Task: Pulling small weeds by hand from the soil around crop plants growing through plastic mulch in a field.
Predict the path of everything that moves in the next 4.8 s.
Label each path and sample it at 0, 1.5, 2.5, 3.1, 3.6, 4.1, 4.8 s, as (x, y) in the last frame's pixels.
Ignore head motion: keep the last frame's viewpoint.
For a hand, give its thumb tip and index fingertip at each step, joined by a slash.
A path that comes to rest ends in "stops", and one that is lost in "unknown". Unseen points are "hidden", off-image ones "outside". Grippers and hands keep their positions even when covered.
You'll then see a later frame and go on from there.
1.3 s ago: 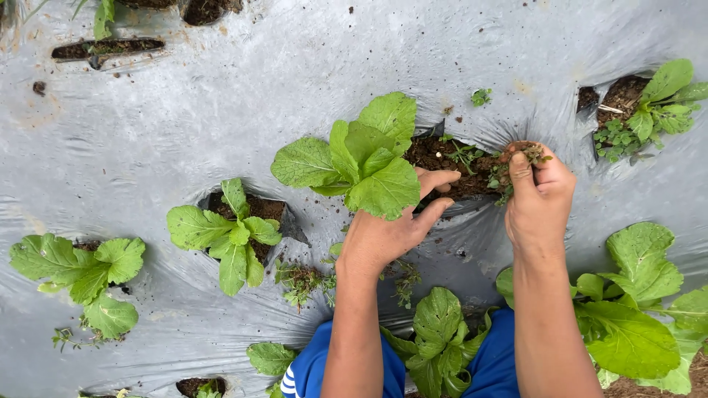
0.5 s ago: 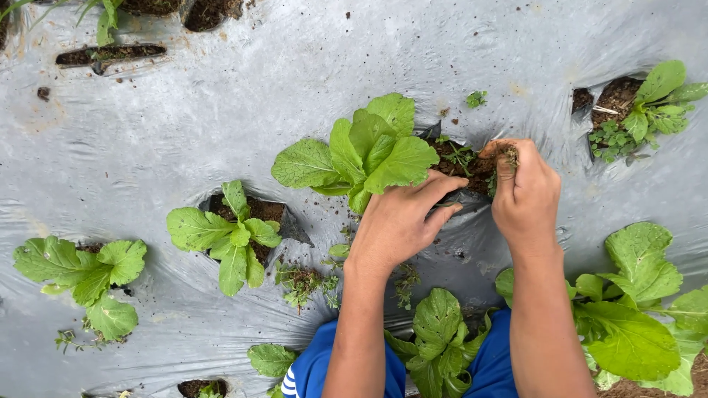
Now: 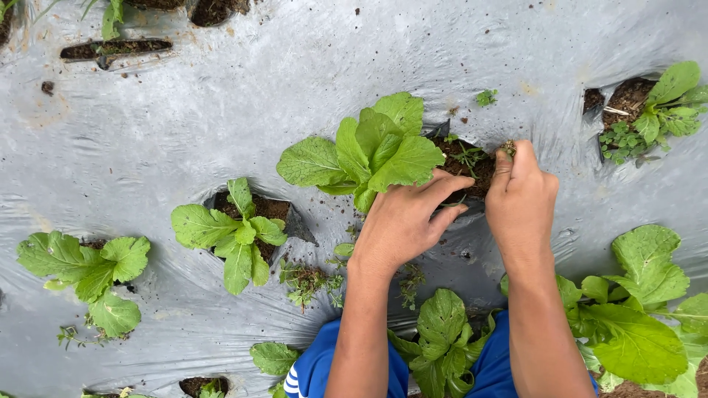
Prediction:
weed clump with soil-covered roots: (508, 150) (482, 158) (530, 154) (530, 150) (499, 177) (435, 194) (389, 243)
left hand: (459, 207)/(470, 179) (460, 210)/(466, 211) (456, 219)/(460, 205) (434, 191)/(440, 168) (429, 187)/(436, 167) (410, 178)/(416, 156) (397, 180)/(401, 153)
right hand: (507, 151)/(504, 163) (469, 169)/(484, 158) (522, 158)/(539, 171) (535, 165)/(539, 172) (476, 198)/(502, 168) (434, 210)/(438, 185) (392, 288)/(382, 274)

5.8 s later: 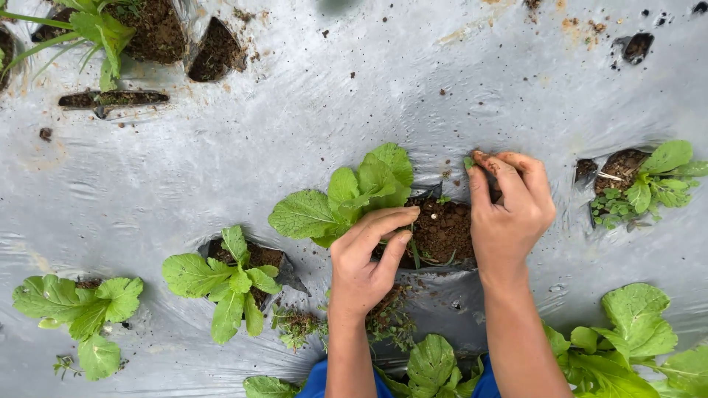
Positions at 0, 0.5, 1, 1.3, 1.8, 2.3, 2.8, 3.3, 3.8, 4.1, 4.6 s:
small green weed sprigs with grass blade: (470, 164) (495, 168) (442, 205) (447, 206) (429, 235) (421, 237) (450, 259) (444, 252) (400, 327) hidden hidden
left hand: (409, 228)/(416, 212) (405, 230)/(411, 218) (404, 236)/(412, 224) (399, 238)/(406, 224) (395, 237)/(405, 223) (396, 238)/(404, 225) (393, 237)/(403, 224) (391, 237)/(401, 222) (381, 246)/(388, 221) (374, 251)/(384, 221) (338, 260)/(340, 242)
right hand: (479, 160)/(483, 156) (501, 168)/(502, 171) (448, 201)/(445, 192) (462, 191)/(453, 192) (432, 213)/(423, 217) (438, 208)/(425, 217) (442, 246)/(443, 243) (430, 252)/(439, 249) (413, 321)/(405, 328) (414, 331)/(372, 319) (429, 257)/(425, 241)

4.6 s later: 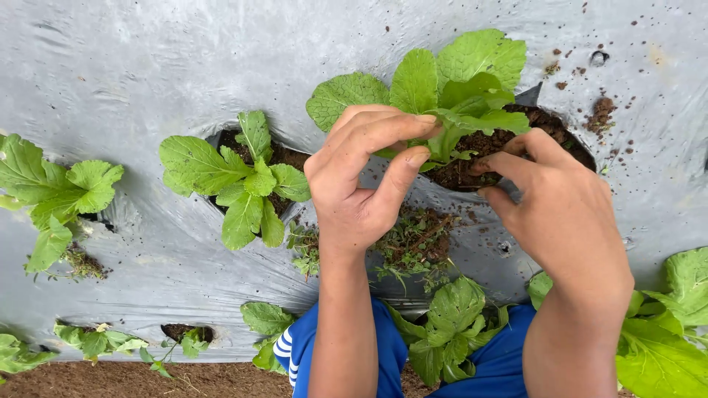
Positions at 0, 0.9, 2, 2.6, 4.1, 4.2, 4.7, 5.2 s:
weed clump with soil-covered roots: (416, 238) (416, 238) (402, 238) (393, 244) (397, 251) stops
small tuft of uprooted weeds: (305, 245) (305, 245) (342, 270) (363, 259) hidden hidden hidden hidden
left hand: (424, 149)/(425, 128) (449, 193)/(463, 172) (341, 282)/(336, 253) (373, 279)/(376, 250) outside outside outside outside
right hand: (489, 189)/(485, 170) (523, 190)/(529, 181) (413, 268)/(425, 237) (407, 259)/(410, 223) outside outside outside outside

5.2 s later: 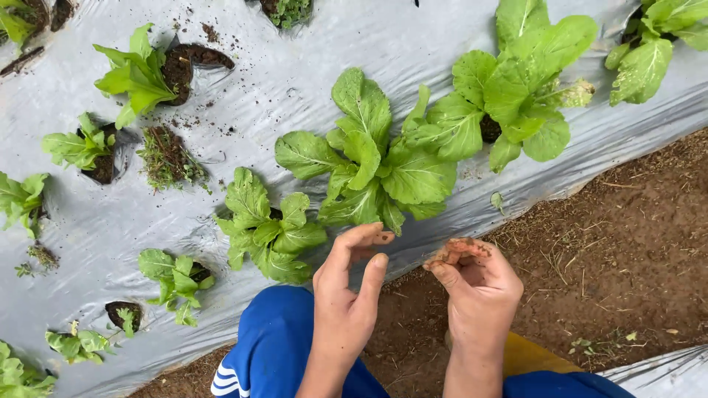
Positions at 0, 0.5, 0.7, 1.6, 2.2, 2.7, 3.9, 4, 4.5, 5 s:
left hand: (382, 255)/(380, 229) (462, 229)/(476, 203) (430, 211)/(444, 185) (253, 6)/outside (272, 14)/(271, 3) (266, 8)/outside (261, 14)/(264, 2) (260, 13)/(264, 3) (259, 11)/(263, 0) (256, 6)/outside
right hand: (430, 261)/(453, 250) (505, 222)/(528, 208) (455, 212)/(476, 193) (337, 71)/(350, 56) (321, 35)/(327, 20) (323, 34)/(328, 30) (300, 24)/(295, 20) (301, 23)/(296, 21) (309, 4)/(316, 4) (296, 19)/(305, 18)

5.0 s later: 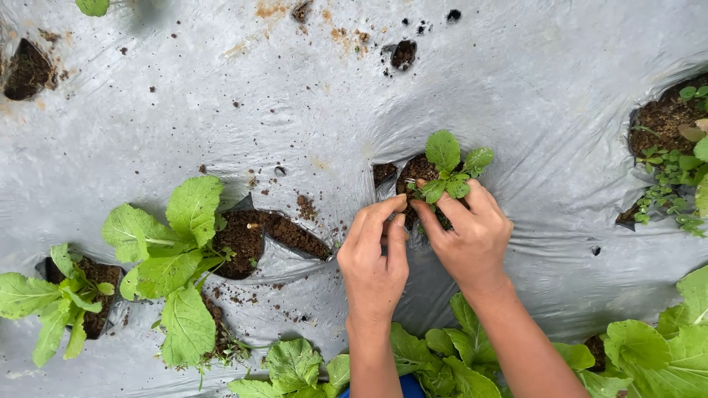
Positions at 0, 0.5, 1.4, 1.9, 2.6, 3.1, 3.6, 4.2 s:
bunch of small round-leaved weeds: (421, 212) (451, 219) (431, 213) (479, 215) (512, 203) (503, 201) (491, 204) (503, 213)
left hand: (393, 212)/(401, 195) (398, 212)/(407, 197) (404, 206)/(408, 193) (403, 205)/(408, 192) (449, 200)/(465, 171) (436, 198)/(466, 153) (432, 194)/(450, 156) (430, 200)/(443, 164)
right hand: (421, 198)/(435, 202) (472, 205)/(474, 200) (448, 206)/(445, 206) (484, 209)/(485, 203) (474, 196)/(480, 189) (467, 186)/(473, 192) (484, 190)/(485, 185) (501, 199)/(500, 200)

